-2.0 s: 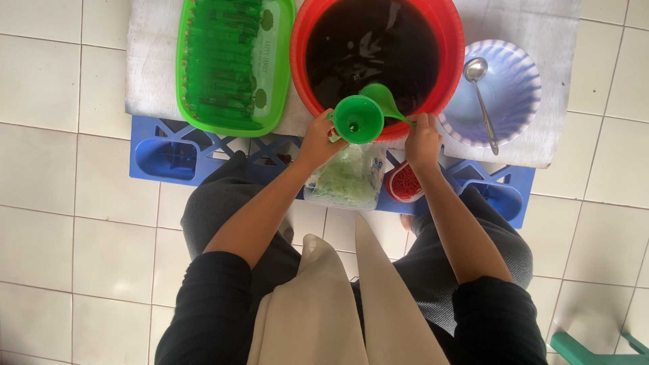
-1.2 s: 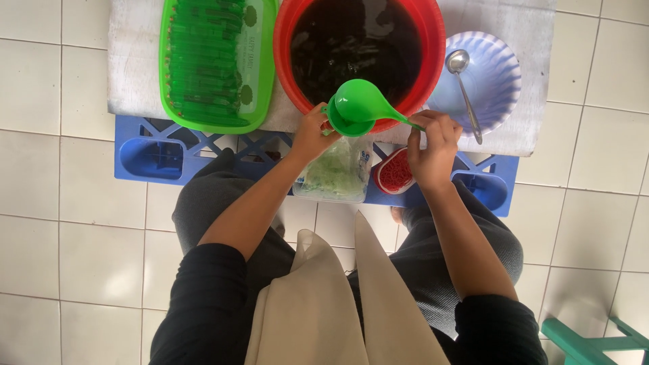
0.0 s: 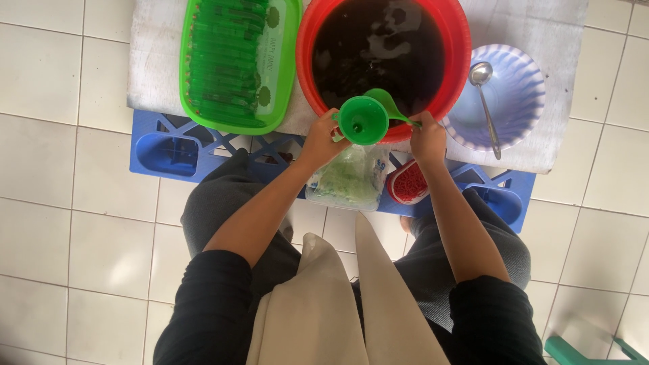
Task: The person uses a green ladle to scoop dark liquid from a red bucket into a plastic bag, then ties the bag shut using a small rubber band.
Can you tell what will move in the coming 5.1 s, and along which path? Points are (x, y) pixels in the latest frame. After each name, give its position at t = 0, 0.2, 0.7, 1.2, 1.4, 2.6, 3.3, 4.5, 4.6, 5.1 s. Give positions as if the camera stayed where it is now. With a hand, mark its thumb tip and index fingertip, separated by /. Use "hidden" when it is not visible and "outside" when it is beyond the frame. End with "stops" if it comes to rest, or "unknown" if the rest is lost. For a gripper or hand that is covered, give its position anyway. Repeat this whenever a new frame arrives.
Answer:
green ladle: (387, 105) (391, 93) (402, 101) (414, 96) (401, 110) (412, 94) (404, 102) (386, 103) (387, 95) (399, 93)
green funnel: (362, 121) (362, 122) (366, 123) (368, 121) (368, 120) (368, 120) (366, 122) (355, 106) stops
left hand: (357, 136)/(351, 134) (357, 137)/(351, 135) (362, 137)/(356, 136) (361, 137)/(358, 134) (360, 135)/(357, 133) (358, 135)/(356, 131) (358, 136)/(356, 130) (351, 122)/(353, 113) stops
right hand: (417, 126)/(413, 122) (422, 118)/(419, 111) (446, 129)/(438, 124) (451, 124)/(444, 119) (437, 131)/(430, 126) (451, 131)/(443, 122) (443, 132)/(438, 126) (409, 130)/(404, 120) (414, 125)/(409, 113) (440, 127)/(431, 115)

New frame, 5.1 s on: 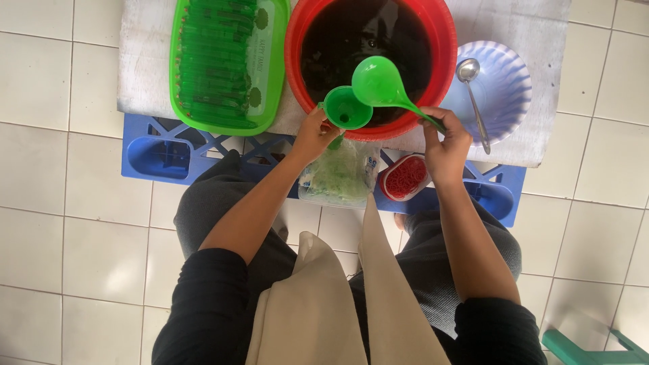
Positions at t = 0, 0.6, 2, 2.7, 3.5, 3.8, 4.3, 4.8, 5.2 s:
green ladle: (387, 89) (373, 103) (354, 179) stops
green funnel: (347, 108) (348, 115) (342, 146) (356, 168) (359, 163) stops
narrow plastic bag: (335, 144) (335, 144) (331, 174) (333, 164) (358, 162) (372, 145) (377, 131) (375, 132) (373, 140)
left hand: (344, 126)/(345, 114) (347, 131)/(348, 124) (336, 159)/(334, 150) (334, 153)/(337, 151) (366, 145)/(370, 135) (365, 130)/(370, 125) (374, 114)/(372, 112) (370, 113)/(372, 116) (375, 132)/(380, 119)
right hand: (429, 122)/(420, 110) (423, 126)/(410, 121) (363, 176)/(375, 154) (366, 177)/(370, 170) (371, 157)/(373, 157) (384, 136)/(386, 136) (390, 116)/(390, 116) (384, 113)/(385, 112) (384, 129)/(385, 126)

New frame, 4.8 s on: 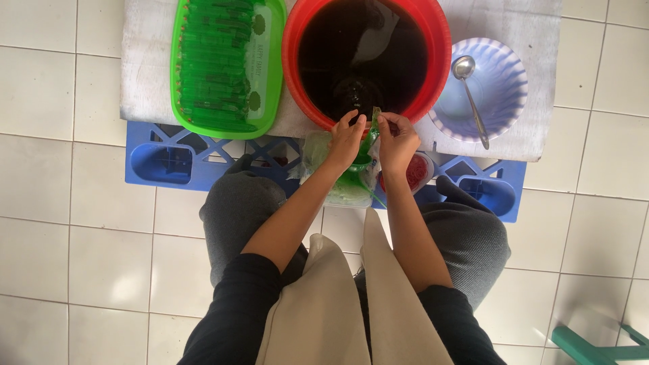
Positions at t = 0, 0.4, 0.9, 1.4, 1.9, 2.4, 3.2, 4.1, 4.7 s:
narrow plastic bag: (371, 135) (370, 143) (372, 173) (382, 174) (388, 170) (380, 172) (375, 171) (374, 135) (368, 130)
small red rubber band: hidden hidden hidden hidden hidden (413, 173) (387, 157) (378, 120) (369, 112)
left hand: (365, 116)/(369, 119) (372, 134)/(376, 122) (384, 159)/(382, 162) (386, 167)/(384, 169) (390, 164)/(388, 166) (389, 165)/(386, 167) (386, 161)/(383, 159) (368, 122)/(378, 113) (355, 110)/(361, 104)
right hand: (379, 116)/(381, 115) (381, 131)/(381, 129) (402, 155)/(398, 153) (404, 185)/(401, 176) (403, 176)/(400, 172) (410, 176)/(414, 172) (389, 158)/(387, 151) (384, 121)/(385, 121) (377, 107)/(377, 108)

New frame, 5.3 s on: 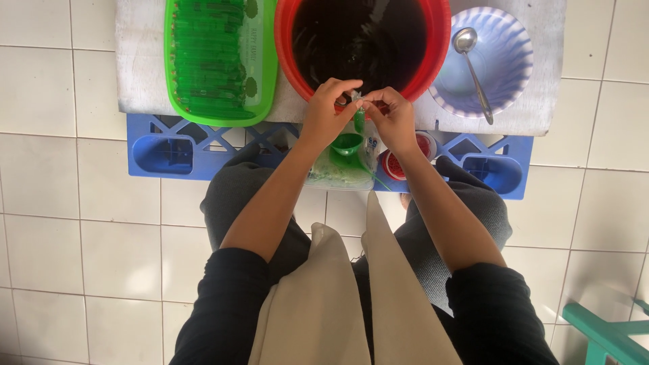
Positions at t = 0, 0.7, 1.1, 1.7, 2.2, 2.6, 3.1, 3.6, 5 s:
narrow plastic bag: (359, 116) (352, 158) (361, 166) (354, 190) (350, 192) (351, 198) (342, 191) (344, 169) (453, 257)
left hand: (362, 101)/(362, 84) (357, 141)/(358, 138) (359, 167)/(363, 144) (367, 185)/(367, 182) (360, 182)/(362, 181) (361, 195)/(363, 187) (353, 175)/(357, 173) (360, 139)/(358, 138) (425, 157)/(423, 155)
right hand: (361, 102)/(363, 101) (352, 145)/(356, 141) (370, 154)/(372, 154) (357, 173)/(361, 171) (374, 176)/(371, 167) (358, 173)/(369, 150) (416, 164)/(415, 162) (388, 160)/(406, 139) (342, 174)/(361, 185)

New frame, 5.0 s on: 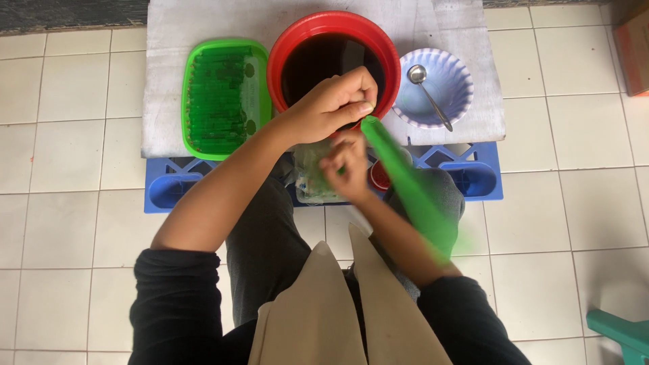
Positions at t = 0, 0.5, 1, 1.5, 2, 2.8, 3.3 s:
narrow plastic bag: (408, 182) (350, 177) (347, 161) (374, 136) (374, 157) (346, 169) (354, 193)
small red rubber band: hidden hidden (376, 143) (390, 118) (378, 134) (352, 151) (353, 174)
left hand: (369, 106)/(368, 106) (380, 114)/(378, 115) (371, 133)/(368, 135) (372, 143)/(369, 144) (369, 135)/(367, 142) (349, 144)/(351, 141) (349, 177)/(356, 178)
right hand: (323, 157)/(340, 165) (362, 135)/(374, 156) (394, 142)/(408, 150) (403, 108)/(435, 79) (377, 138)/(419, 84) (349, 153)/(363, 124) (348, 182)/(361, 159)

